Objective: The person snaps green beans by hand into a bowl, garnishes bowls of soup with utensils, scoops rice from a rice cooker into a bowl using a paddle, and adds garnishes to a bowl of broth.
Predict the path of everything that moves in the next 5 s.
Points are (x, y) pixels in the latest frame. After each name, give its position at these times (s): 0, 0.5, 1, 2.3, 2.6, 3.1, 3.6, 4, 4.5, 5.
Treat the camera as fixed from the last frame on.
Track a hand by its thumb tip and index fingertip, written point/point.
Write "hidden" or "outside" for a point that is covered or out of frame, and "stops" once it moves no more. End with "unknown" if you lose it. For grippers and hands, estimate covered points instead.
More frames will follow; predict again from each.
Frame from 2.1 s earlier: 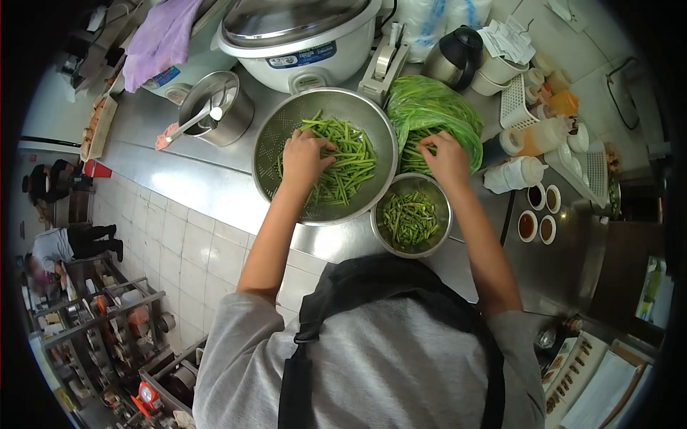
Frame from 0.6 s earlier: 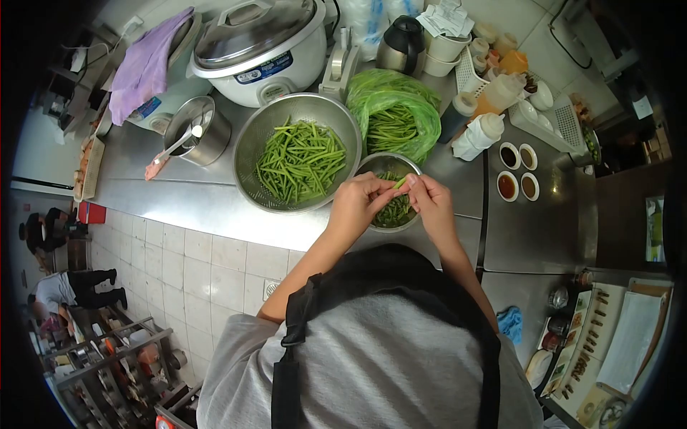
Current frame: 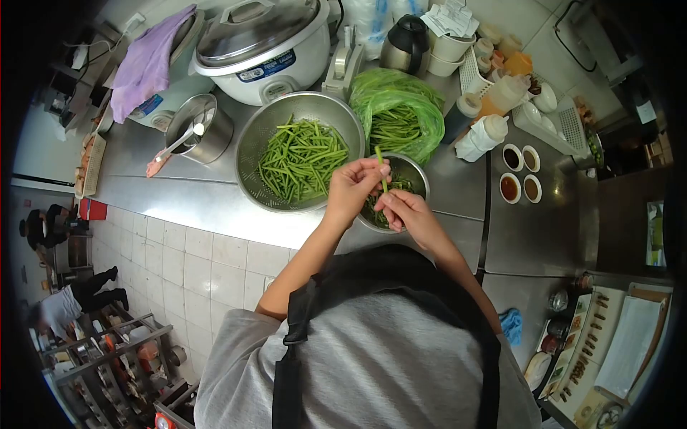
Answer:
green bean: hidden hidden hidden hidden hidden hidden hidden hidden (376, 158) (395, 162)
left hand: (384, 170)/(386, 167) (374, 171)/(367, 168) (352, 146)/(350, 128) (398, 157)/(401, 154) (375, 163)/(388, 162) (307, 159)/(290, 138) (385, 153)/(389, 139) (381, 171)/(377, 163) (380, 177)/(380, 170) (390, 173)/(392, 166)
right hand: (388, 194)/(379, 207) (386, 183)/(377, 197) (390, 117)/(400, 117) (404, 186)/(393, 197) (398, 192)/(389, 201) (403, 152)/(399, 147) (416, 136)/(413, 130) (414, 168)/(415, 160) (418, 161)/(409, 159) (395, 212)/(393, 219)

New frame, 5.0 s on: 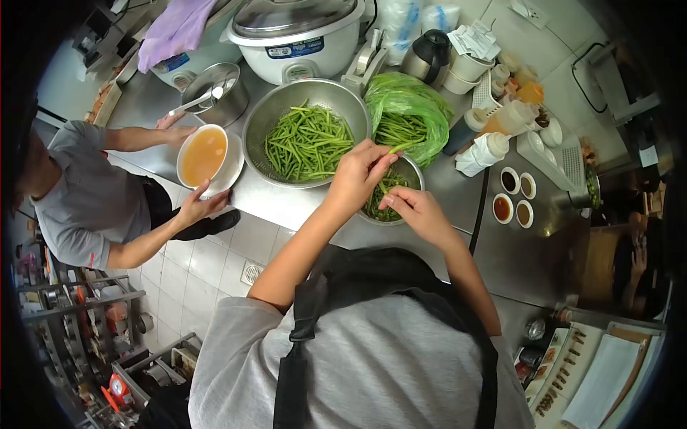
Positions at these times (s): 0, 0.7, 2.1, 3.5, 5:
green bean: (397, 149) (375, 169) hidden hidden hidden
white bowl of broth on a saucer: (205, 157) (205, 157) (194, 150) (212, 216) (554, 275)
left hand: (390, 159)/(394, 153) (374, 168)/(386, 169) (183, 140)/(199, 139) (183, 188)/(194, 174) (564, 246)/(565, 243)
right hand: (389, 197)/(386, 205) (384, 193)/(370, 194) (232, 153)/(240, 146) (252, 227)/(260, 205) (559, 303)/(559, 301)

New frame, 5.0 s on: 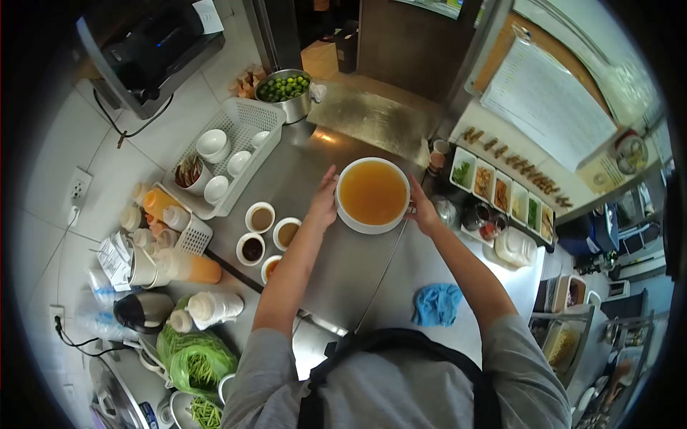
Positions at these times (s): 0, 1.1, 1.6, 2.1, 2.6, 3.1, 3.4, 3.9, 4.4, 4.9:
white bowl of broth on a saucer: (372, 193) (371, 168) stops
small garnish spoon: hidden hidden (481, 183) (403, 156) (468, 171) hidden hidden hidden hidden hidden
left hand: (335, 176)/(335, 167) (373, 267)/(376, 257) (381, 261)/(386, 254) (367, 276)/(371, 270) (315, 256)/(321, 249) (108, 74)/(139, 64) unknown
right hand: (412, 187)/(411, 177) (474, 166)/(477, 169) (482, 182)/(480, 188) (414, 168)/(417, 164) (474, 170)/(476, 175) (459, 211)/(467, 217) (446, 311)/(456, 301) (442, 308)/(443, 298) (448, 311)/(456, 306) (455, 307)/(458, 304)

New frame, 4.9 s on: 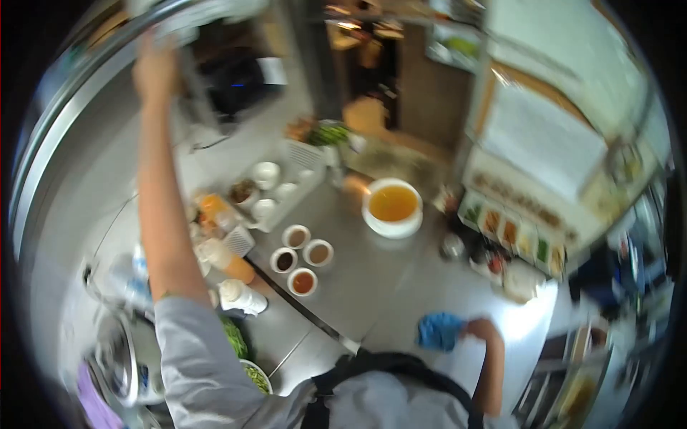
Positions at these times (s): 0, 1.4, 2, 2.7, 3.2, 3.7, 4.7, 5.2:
left hand: (173, 35)/(156, 30) (395, 307)/(400, 292) (389, 306)/(395, 295) (382, 326)/(386, 314) (415, 352)/(418, 340) (377, 391)/(378, 381) outside outside
right hand: (460, 337)/(464, 336) (428, 181)/(431, 182) (506, 170)/(507, 170) (471, 229)/(475, 227) (434, 339)/(440, 329) (436, 336)/(438, 330) (312, 354)/(307, 344) (260, 360)/(256, 349)

